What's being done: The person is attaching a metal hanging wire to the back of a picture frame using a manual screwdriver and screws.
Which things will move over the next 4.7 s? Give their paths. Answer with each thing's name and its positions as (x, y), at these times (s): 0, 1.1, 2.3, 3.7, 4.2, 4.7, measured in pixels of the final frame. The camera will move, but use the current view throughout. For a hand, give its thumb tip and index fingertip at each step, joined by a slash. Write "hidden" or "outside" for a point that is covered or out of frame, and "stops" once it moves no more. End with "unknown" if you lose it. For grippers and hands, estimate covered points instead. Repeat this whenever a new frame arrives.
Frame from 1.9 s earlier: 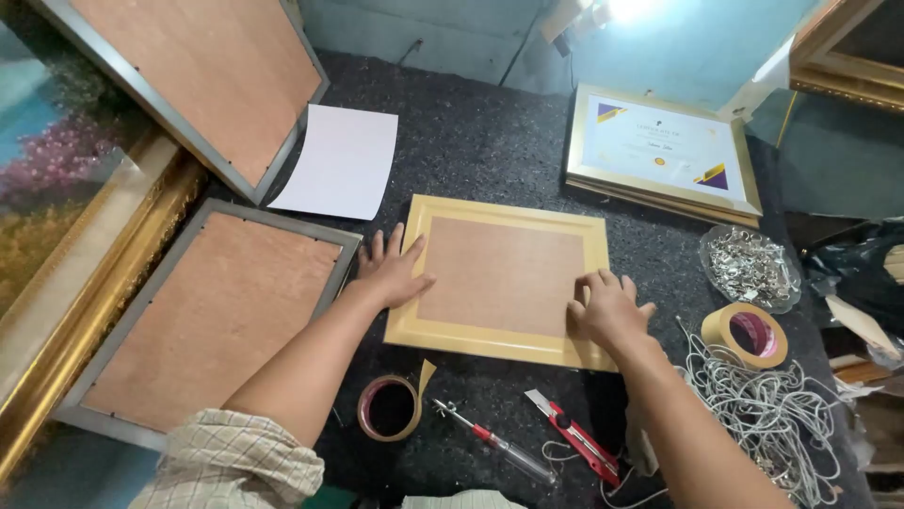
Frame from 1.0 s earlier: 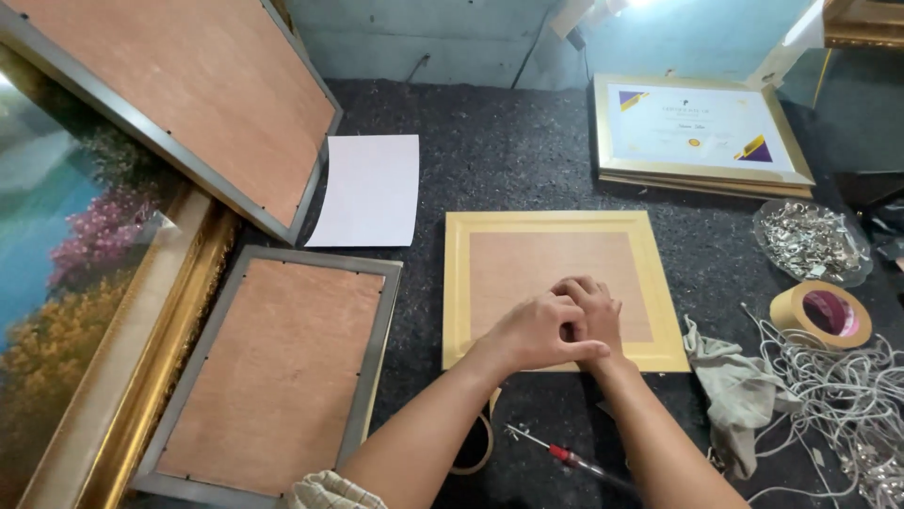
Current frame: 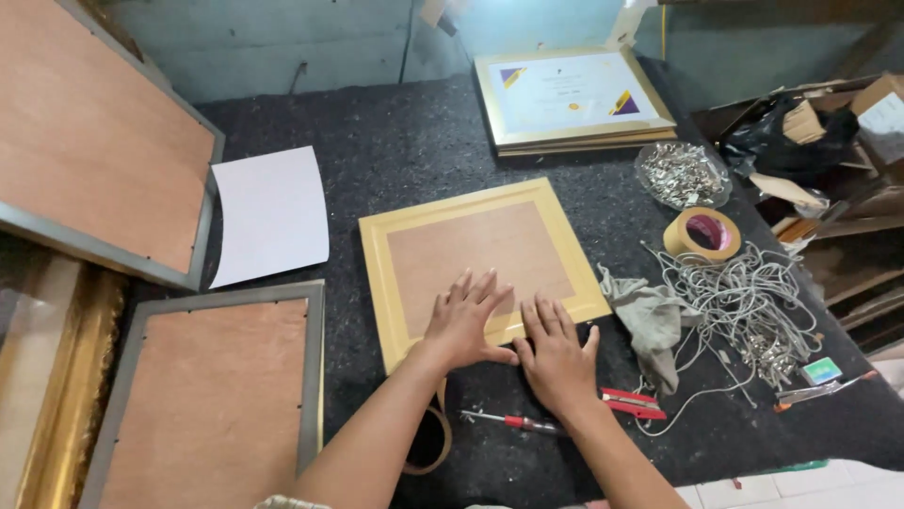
small metal hanger ring: hidden hidden hidden (699, 160) (680, 166) (666, 180)
left hand: (513, 362)/(511, 289) (561, 287)/(551, 276) (718, 249)/(718, 235) (703, 169)/(697, 157) (684, 166)/(683, 174) (672, 179)/(673, 177)
right hand: (516, 341)/(521, 305) (544, 271)/(540, 283) (779, 216)/(768, 216) (705, 165)/(701, 159) (700, 179)/(683, 166) (681, 186)/(678, 177)

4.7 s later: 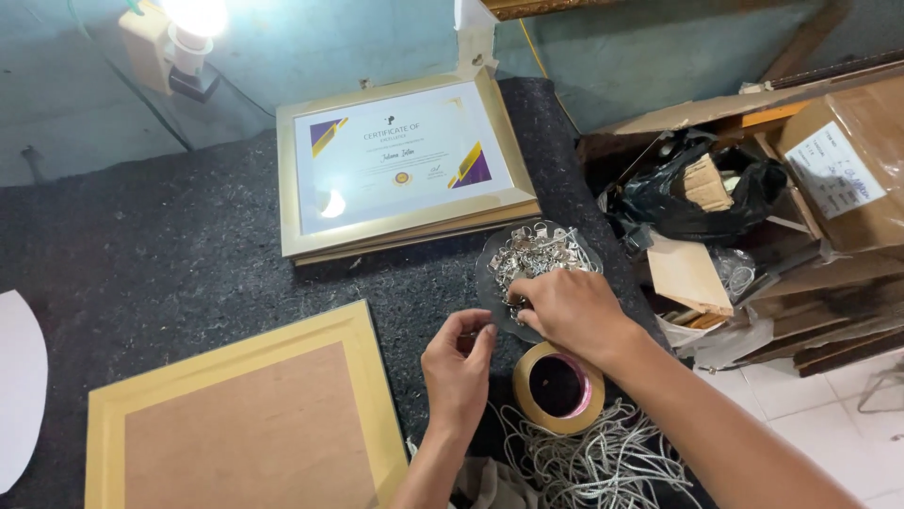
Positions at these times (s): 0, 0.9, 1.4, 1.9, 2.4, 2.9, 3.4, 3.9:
small metal hanger ring: (483, 327) (415, 427) outside outside (447, 476) (429, 441) (435, 446) (427, 454)
left hand: (491, 327)/(494, 320) (408, 435)/(411, 437) outside outside (449, 485)/(457, 478) (432, 447)/(436, 443) (437, 452)/(441, 448) (428, 462)/(431, 446)
right hand: (520, 317)/(519, 298) (554, 360)/(567, 361) outside outside (564, 437)/(577, 438) (539, 313)/(536, 307) (550, 315)/(529, 308) (539, 316)/(530, 314)

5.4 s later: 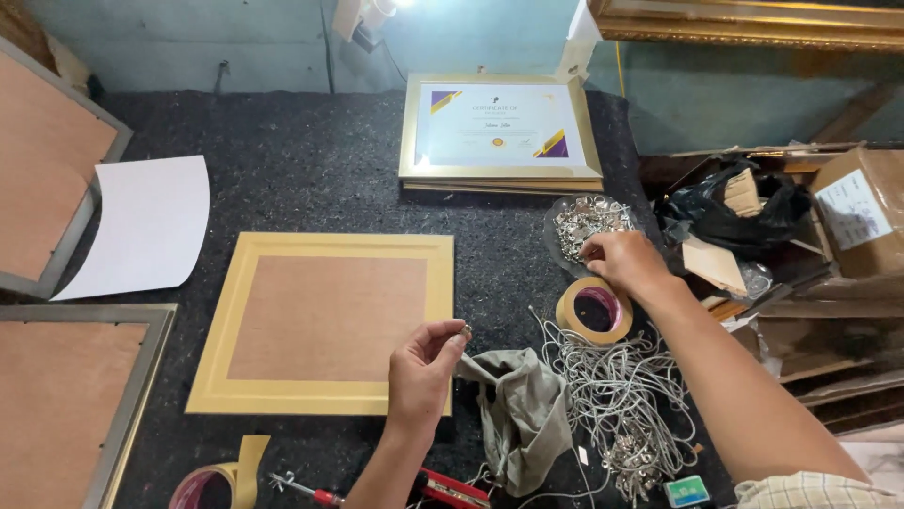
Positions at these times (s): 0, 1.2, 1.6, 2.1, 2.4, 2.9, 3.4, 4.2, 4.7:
screwdriver with clear and red handle: (331, 499) (331, 499) (331, 499) outside (311, 480) (431, 447) (472, 419) (458, 403) (463, 369)
small metal hanger ring: (466, 328) (403, 405) (348, 441) (224, 470) (208, 465) (354, 416) (436, 344) (435, 351) (435, 355)
small silver screw: hidden (409, 401) (357, 437) (226, 468) (210, 463) (356, 414) (439, 344) (437, 353) (437, 356)
left hand: (464, 337)/(467, 325) (405, 408)/(405, 401) (348, 448)/(351, 443) (221, 480)/(228, 462) (207, 473)/(209, 468) (349, 423)/(353, 416) (431, 348)/(434, 347) (431, 354)/(436, 352) (426, 359)/(433, 352)
right hand: (588, 268)/(583, 256) (412, 400)/(418, 390) (362, 440)/(374, 425) outside/(331, 502) (322, 506)/(320, 500) (431, 468)/(440, 423) (469, 434)/(474, 400) (457, 417)/(457, 391) (481, 389)/(466, 348)

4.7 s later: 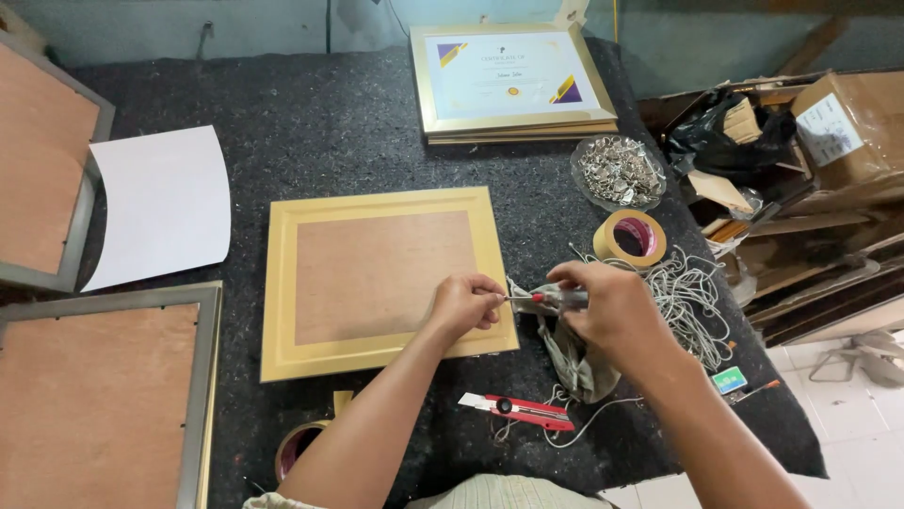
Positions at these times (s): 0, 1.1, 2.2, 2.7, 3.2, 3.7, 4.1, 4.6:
screwdriver with clear and red handle: (551, 298) (544, 307) (546, 303) (545, 302) (536, 286) (525, 277) stops
right hand: (568, 315)/(551, 280) (560, 327)/(543, 322) (565, 319)/(545, 307) (563, 319)/(545, 308) (558, 284)/(536, 282) (532, 271)/(529, 270) (530, 263)/(523, 266) (548, 266)/(533, 270)

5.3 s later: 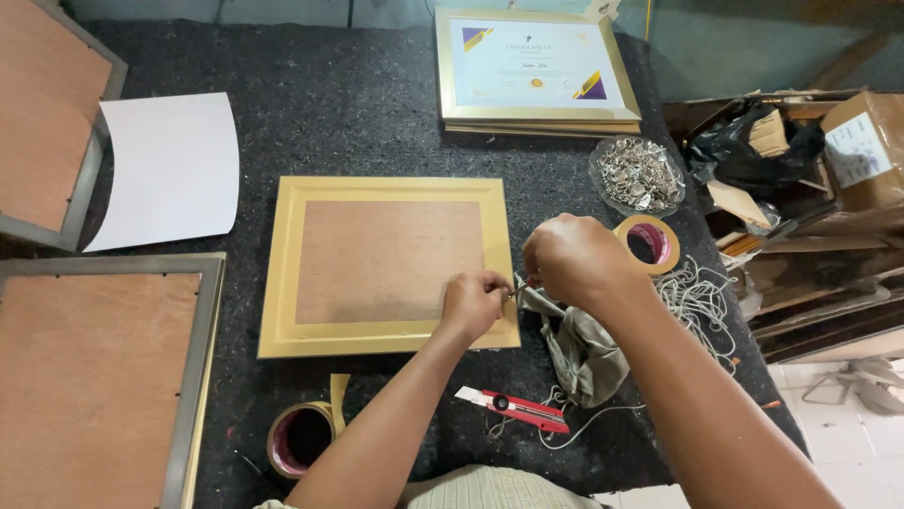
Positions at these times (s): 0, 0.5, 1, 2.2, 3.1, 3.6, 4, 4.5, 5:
screwdriver with clear and red handle: (534, 280) (540, 286) (540, 284) (545, 285) (543, 284) (525, 297) (530, 300) (531, 297) (553, 310)
right hand: (552, 280)/(533, 275) (537, 284)/(571, 257) (552, 283)/(539, 279) (548, 284)/(571, 281) (556, 267)/(552, 279) (532, 274)/(540, 278) (558, 285)/(532, 292) (530, 273)/(548, 281) (574, 334)/(556, 320)

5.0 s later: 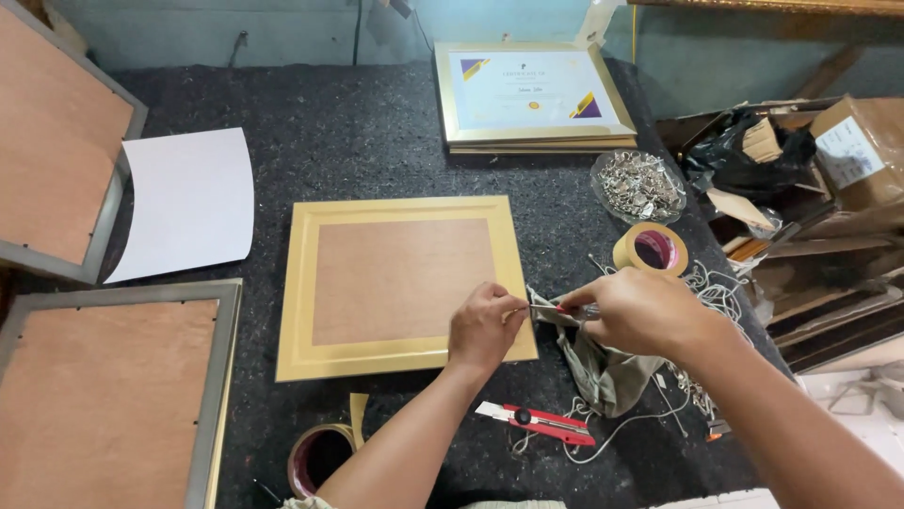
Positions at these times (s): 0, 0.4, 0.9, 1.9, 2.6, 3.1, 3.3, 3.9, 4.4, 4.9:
screwdriver with clear and red handle: (568, 310) (563, 312) (566, 317) (565, 299) (558, 300) (561, 296) (556, 295) stops
right hand: (591, 331)/(571, 321) (577, 328)/(563, 320) (581, 329)/(561, 320) (596, 305)/(574, 293) (592, 299)/(567, 294) (596, 302)/(563, 274) (575, 297)/(562, 283) (563, 267)/(565, 259) (567, 283)/(570, 291) (596, 297)/(567, 284)

